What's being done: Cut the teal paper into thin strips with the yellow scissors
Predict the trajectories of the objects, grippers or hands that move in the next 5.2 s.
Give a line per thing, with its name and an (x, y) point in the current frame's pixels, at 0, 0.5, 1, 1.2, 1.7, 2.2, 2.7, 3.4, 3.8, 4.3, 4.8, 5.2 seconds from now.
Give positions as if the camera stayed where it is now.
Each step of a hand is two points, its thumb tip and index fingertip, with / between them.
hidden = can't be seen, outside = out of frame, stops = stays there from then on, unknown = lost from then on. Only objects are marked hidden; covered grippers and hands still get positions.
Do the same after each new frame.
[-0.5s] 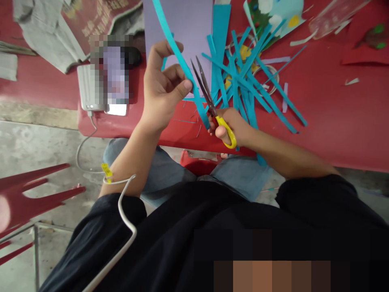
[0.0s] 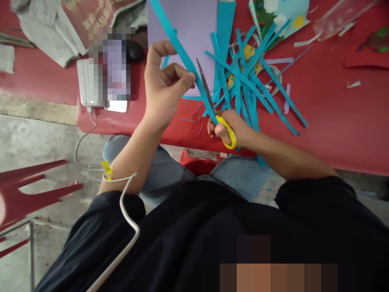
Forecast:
teal paper strip: (185, 59) (190, 72) (188, 70) (188, 68) (190, 73) (188, 72) (187, 70) (190, 75) (191, 77) (193, 81) (196, 85) (197, 86)
left hand: (195, 75)/(175, 56) (189, 69)/(179, 55) (191, 75)/(180, 65) (193, 77)/(182, 66) (191, 74)/(179, 64) (195, 75)/(174, 67) (187, 82)/(178, 69) (190, 84)/(174, 70) (188, 83)/(174, 70) (190, 82)/(171, 71) (194, 88)/(177, 74) (194, 89)/(178, 76)

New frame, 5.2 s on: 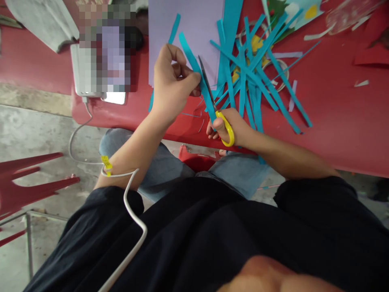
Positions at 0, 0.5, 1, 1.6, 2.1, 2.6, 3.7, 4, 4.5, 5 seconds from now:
yellow-handled scissors: (214, 104) (213, 104) (229, 92) (251, 74) (232, 83) hidden (276, 36) (254, 56) (272, 41) (295, 47)
teal paper strip: (201, 78) (200, 76) (196, 72) (193, 56) (174, 20) (168, 26) (150, 67) stops
left hand: (198, 81)/(182, 65) (198, 80)/(183, 65) (199, 65)/(175, 58) (190, 40)/(167, 44) outside/(156, 6) outside (152, 64)/(150, 47) (147, 65)/(149, 50) (171, 66)/(174, 56) (242, 103)/(230, 98)

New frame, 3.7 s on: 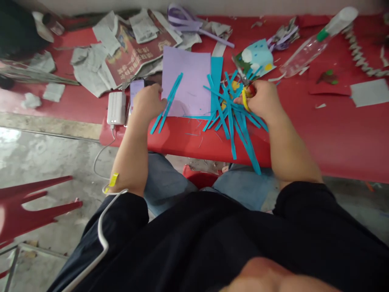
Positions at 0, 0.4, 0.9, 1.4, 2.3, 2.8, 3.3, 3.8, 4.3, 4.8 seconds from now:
yellow-handled scissors: (245, 83) (234, 93) (244, 85) (250, 92) (221, 106) (216, 110) (209, 124) stops
teal paper strip: hidden hidden hidden (225, 75) (197, 100) (194, 89) (183, 86) (189, 92) stops
left hand: (164, 102)/(163, 92) (161, 103)/(163, 94) (177, 103)/(180, 97) (228, 123)/(219, 121) (199, 102)/(207, 107) (206, 103)/(197, 115) (194, 97)/(189, 108) (199, 102)/(192, 112) (199, 104)/(194, 113) (199, 106)/(194, 114)
right hand: (233, 98)/(248, 95) (233, 105)/(243, 101) (234, 95)/(246, 96) (225, 101)/(237, 108) (207, 125)/(215, 123) (216, 118)/(211, 134) (214, 138)/(208, 142) (211, 137)/(208, 146) (210, 136)/(207, 145) (211, 133)/(208, 146)

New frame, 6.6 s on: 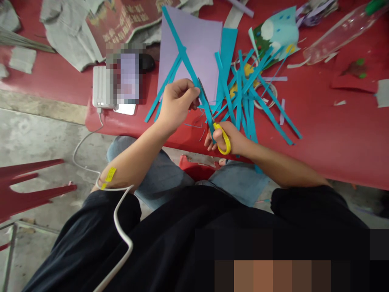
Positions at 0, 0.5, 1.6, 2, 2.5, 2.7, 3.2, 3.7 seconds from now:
yellow-handled scissors: (212, 118) (214, 117) (214, 116) (214, 116) (214, 114) (215, 113) stops
teal paper strip: (194, 78) (197, 78) (202, 83) (202, 84) (203, 86) (204, 83) (205, 83) (208, 92)
left hand: (199, 85)/(192, 100) (203, 90)/(196, 105) (207, 93)/(200, 107) (206, 95)/(200, 109) (208, 99)/(201, 111) (208, 99)/(201, 112) (209, 102)/(203, 113) (213, 108)/(207, 117)
right hand: (208, 134)/(208, 144) (217, 133)/(209, 146) (216, 130)/(208, 145) (216, 128)/(210, 143) (212, 128)/(207, 141) (210, 126)/(212, 141) (212, 127)/(207, 139) (214, 127)/(211, 140)

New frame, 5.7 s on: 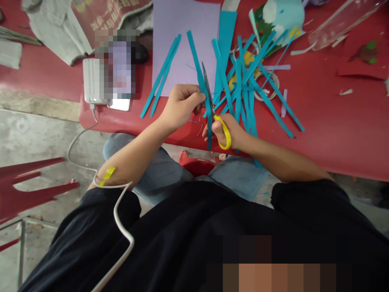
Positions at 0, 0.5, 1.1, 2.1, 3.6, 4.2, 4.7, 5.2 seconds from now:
yellow-handled scissors: (212, 108) (212, 108) (211, 109) (214, 109) hidden (217, 106) (218, 105) (232, 91)
teal paper strip: (203, 88) (204, 90) (203, 91) (208, 95) (208, 98) (212, 102) (214, 105) (207, 98)
left hand: (205, 92)/(197, 107) (207, 88)/(196, 106) (205, 70)/(194, 94) (206, 81)/(198, 100) (209, 88)/(201, 104) (210, 95)/(203, 110) (215, 99)/(205, 109) (203, 85)/(197, 101)

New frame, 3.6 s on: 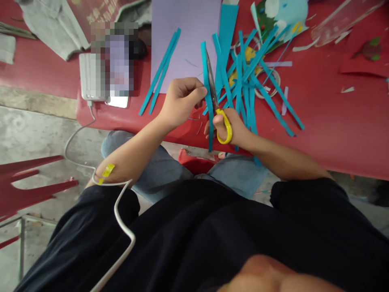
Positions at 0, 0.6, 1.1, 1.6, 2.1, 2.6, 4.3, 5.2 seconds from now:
yellow-handled scissors: hidden (216, 103) (218, 103) (232, 87) (233, 83) (234, 80) (284, 50) (244, 69)
teal paper strip: (208, 95) (212, 99) (214, 103) (206, 95) (210, 96) (223, 108) (247, 106) (248, 109)
left hand: (209, 84)/(200, 102) (210, 92)/(203, 107) (215, 96)/(204, 107) (203, 82)/(197, 98) (207, 85)/(207, 90) (206, 89)/(210, 92) (225, 179)/(225, 175) (211, 112)/(210, 114)

